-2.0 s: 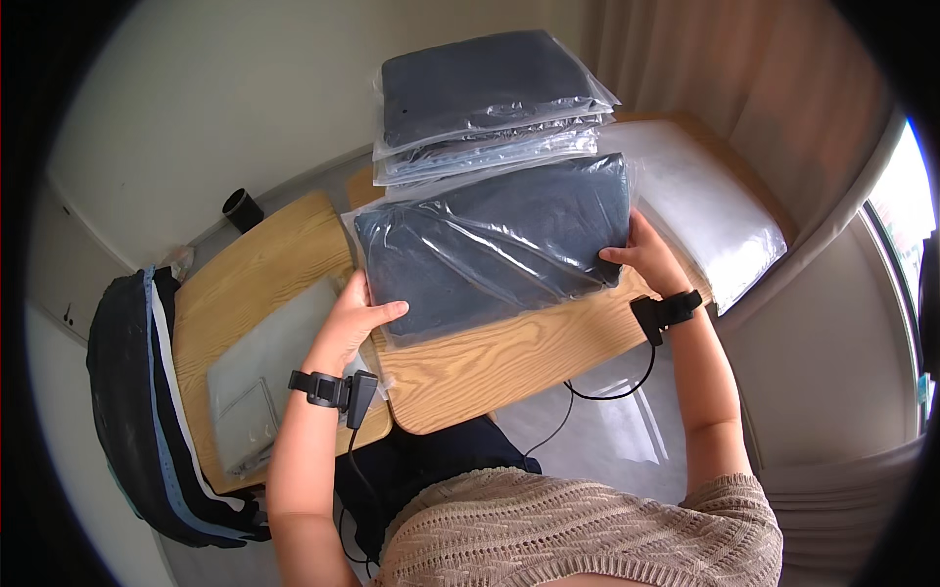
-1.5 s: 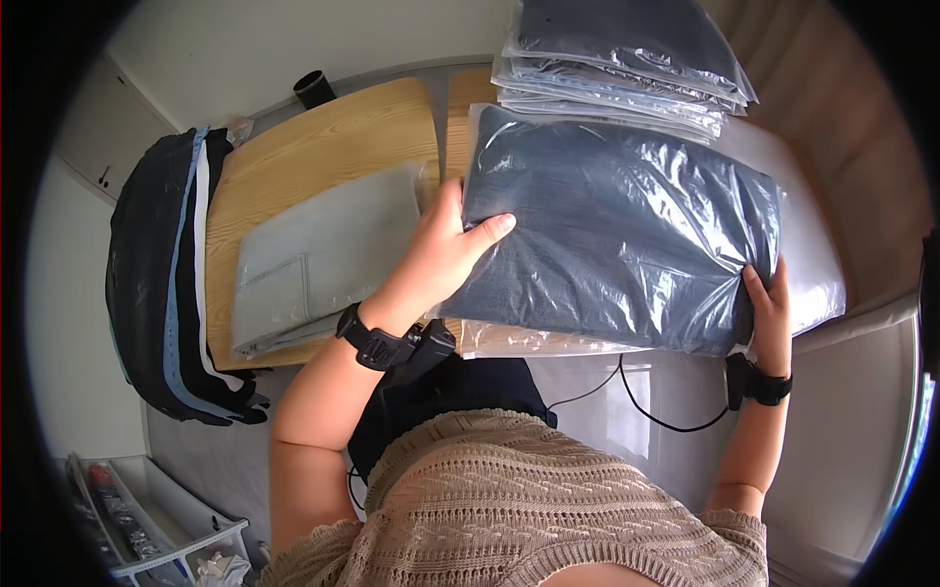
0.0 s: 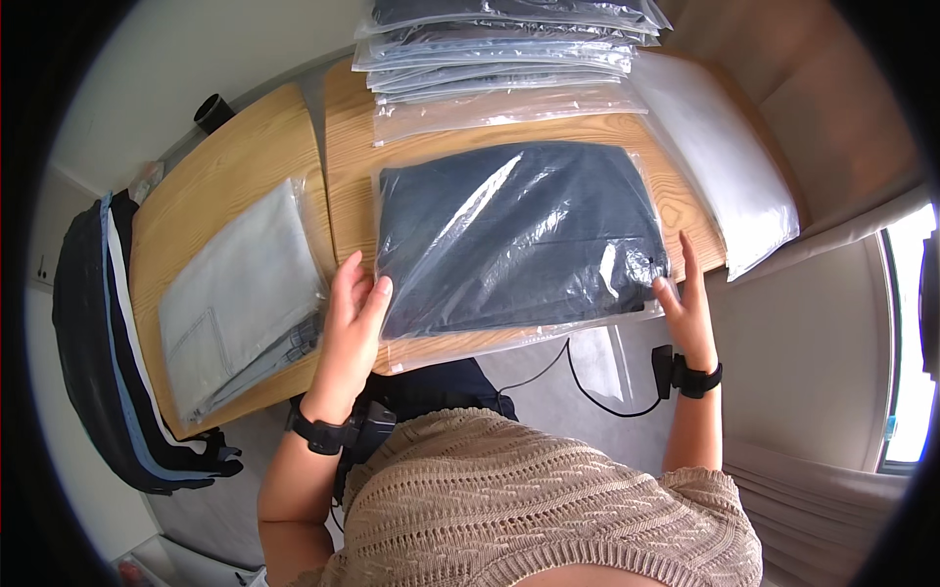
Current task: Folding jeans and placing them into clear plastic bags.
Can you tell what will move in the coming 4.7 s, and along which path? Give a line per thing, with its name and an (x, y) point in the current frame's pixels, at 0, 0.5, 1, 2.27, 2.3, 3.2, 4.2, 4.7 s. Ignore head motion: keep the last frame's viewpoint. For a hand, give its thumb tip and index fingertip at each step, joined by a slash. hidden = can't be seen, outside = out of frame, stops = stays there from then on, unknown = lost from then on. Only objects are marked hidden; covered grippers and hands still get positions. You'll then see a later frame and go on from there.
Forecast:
dark blue jeans in clear plastic bag: (517, 242) (506, 250) (251, 300) (160, 337) (160, 333) (163, 342) (175, 319) (230, 144)
pale jeans in clear plastic bag: (242, 301) (242, 301) (242, 301) hidden hidden hidden hidden (260, 206)
left hand: (384, 280)/(360, 256) (408, 271)/(404, 243) (182, 348)/(174, 314) (211, 370)/(203, 318) (212, 370)/(204, 319) (210, 372)/(203, 321) (178, 368)/(189, 362) (204, 202)/(213, 218)
right hand: (648, 283)/(678, 236) (664, 264)/(659, 248) (531, 231)/(530, 185) (251, 345)/(227, 289) (252, 346)/(228, 290) (250, 328)/(241, 277) (265, 266)/(272, 255) (305, 104)/(322, 100)

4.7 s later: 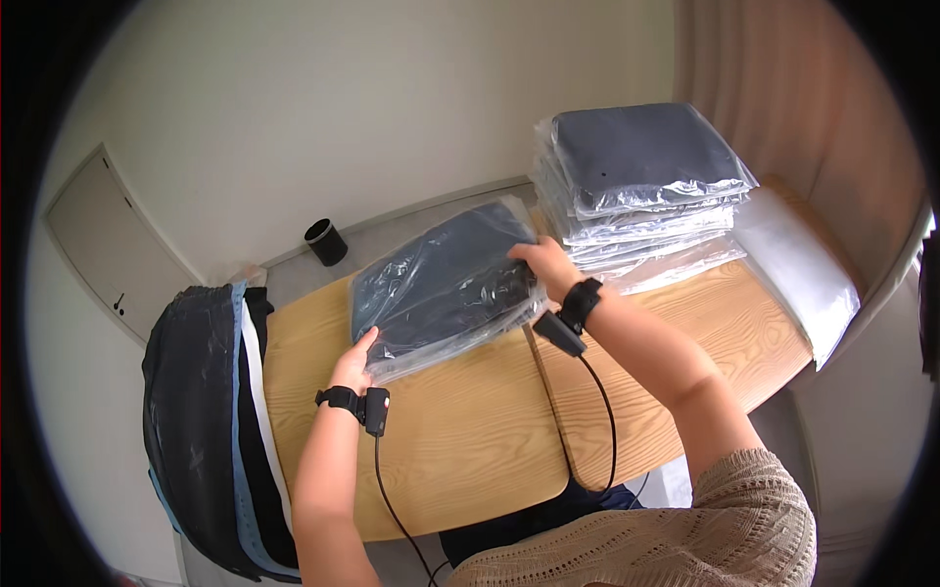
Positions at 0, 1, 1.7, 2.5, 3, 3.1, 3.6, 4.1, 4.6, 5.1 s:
dark blue jeans in clear plastic bag: (444, 286) (464, 250) (445, 259) stops
pale jeans in clear plastic bag: (455, 346) (469, 301) (459, 302) stops
black elastic-waist jeans: (194, 418) (194, 418) (194, 418) (192, 429) (224, 451) (264, 471) (340, 476) (335, 470) (331, 464) (405, 499)
left hand: (376, 329)/(375, 345) (392, 279)/(387, 297) (239, 491)/(217, 481) (216, 499)/(216, 497) (275, 482)/(268, 468) (361, 498)/(360, 496) (242, 412)/(234, 400) (228, 424)/(218, 421) (190, 449)/(170, 411) (242, 580)/(205, 527)
right hand: (504, 262)/(509, 259) (493, 299)/(500, 289) (505, 316)/(499, 311) (422, 438)/(416, 440) (410, 465)/(409, 466) (405, 466)/(405, 478) (404, 492)/(423, 494) (417, 505)/(431, 496) (415, 416)/(429, 379) (549, 365)/(538, 346)

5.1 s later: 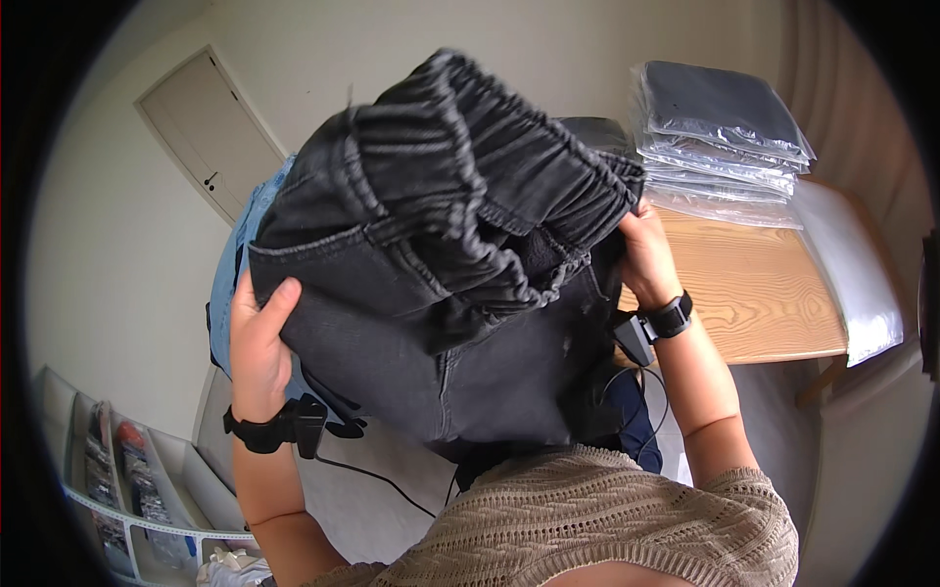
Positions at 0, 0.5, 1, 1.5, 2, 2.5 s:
black elastic-waist jeans: (455, 301) (531, 355) (542, 365) (465, 353) (484, 325) (506, 354)
left hand: (289, 280)/(283, 238) (397, 352)/(368, 295) (430, 419)/(429, 363) (243, 358)/(255, 310) (412, 227)/(404, 231) (467, 273)/(456, 243)
right hand: (603, 198)/(598, 185) (670, 260)/(655, 252) (635, 257)/(619, 253) (703, 191)/(665, 171) (476, 189)/(503, 176) (466, 240)/(482, 226)

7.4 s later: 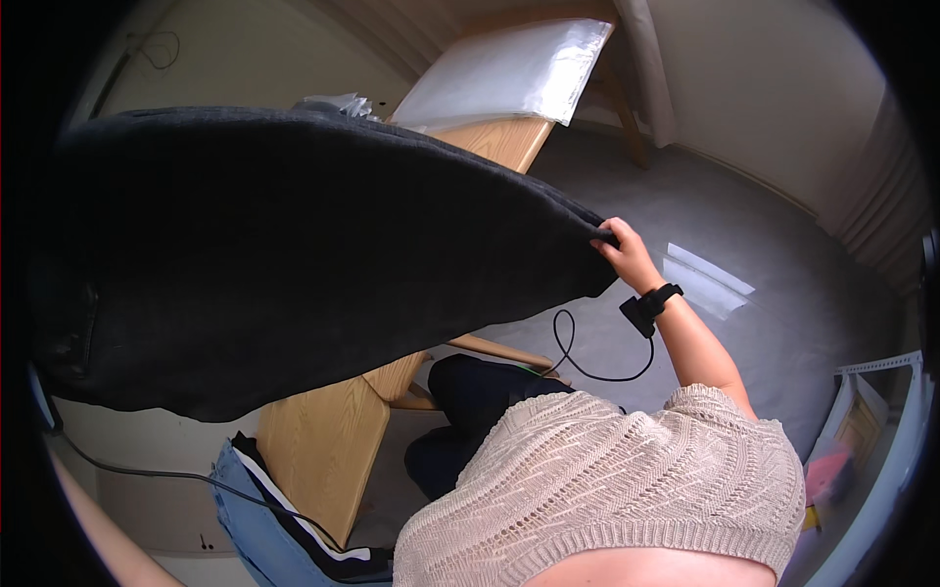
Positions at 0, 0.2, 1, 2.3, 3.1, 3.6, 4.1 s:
black elastic-waist jeans: (301, 257) (311, 332) (346, 397) (364, 420) (326, 440) (334, 433) (340, 444)
right hand: (594, 243)/(600, 235) (605, 195)/(614, 173) (482, 155)/(499, 127) (365, 290)/(350, 278) (367, 415)/(331, 404) (391, 450)/(351, 446) (391, 438)/(360, 440)

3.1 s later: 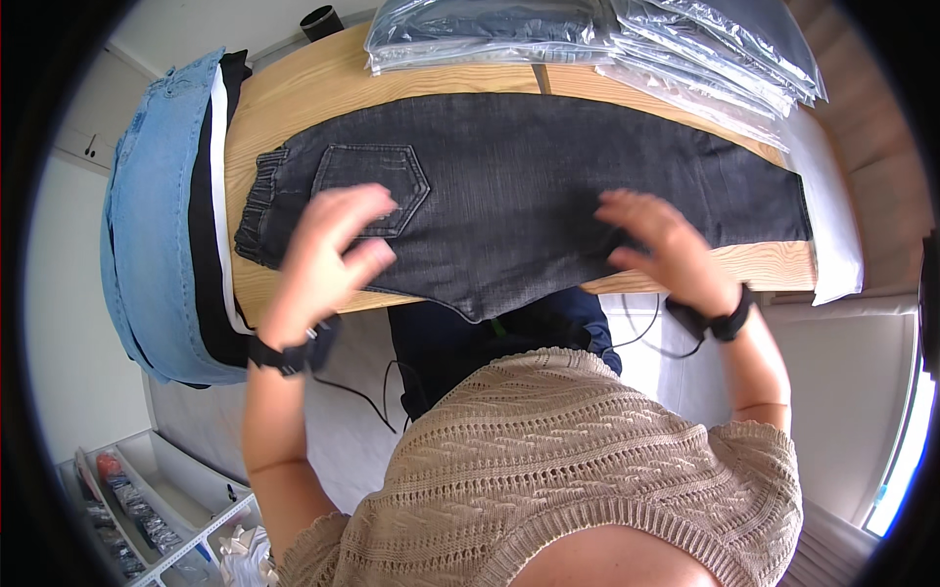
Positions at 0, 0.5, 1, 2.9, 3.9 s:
black elastic-waist jeans: (514, 198) (510, 195) (492, 208) (540, 175) (551, 196)
left hand: (376, 245)/(380, 195) (455, 304)/(486, 263) (373, 315)/(355, 262) (459, 268)/(451, 219) (475, 264)/(476, 223)
right hand: (626, 252)/(610, 201) (578, 289)/(556, 246) (593, 281)/(569, 251) (469, 259)/(461, 215) (785, 199)/(770, 200)

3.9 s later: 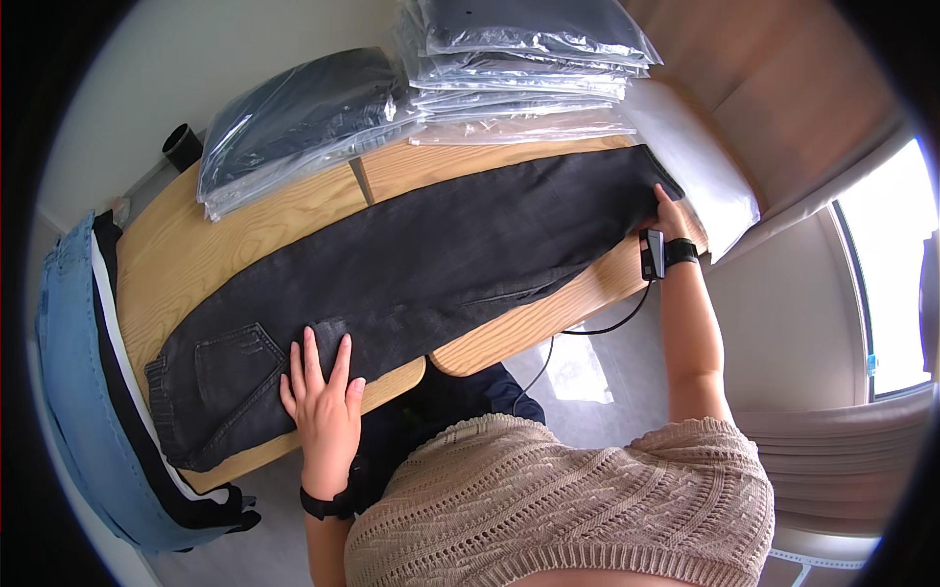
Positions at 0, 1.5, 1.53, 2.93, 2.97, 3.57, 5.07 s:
black elastic-waist jeans: (411, 279) (338, 305) (339, 306) (320, 321) (320, 321) (448, 257) (451, 235)
left hand: (355, 380)/(343, 341) (365, 374)/(362, 329) (365, 373)/(363, 329) (176, 442)/(187, 426) (171, 439)/(181, 421) (418, 247)/(412, 195) (416, 307)/(374, 262)
right hand: (652, 179)/(637, 186) (471, 203)/(456, 182) (476, 175)/(463, 159) (376, 365)/(351, 334) (376, 364)/(352, 334) (363, 363)/(353, 326) (523, 85)/(506, 76)

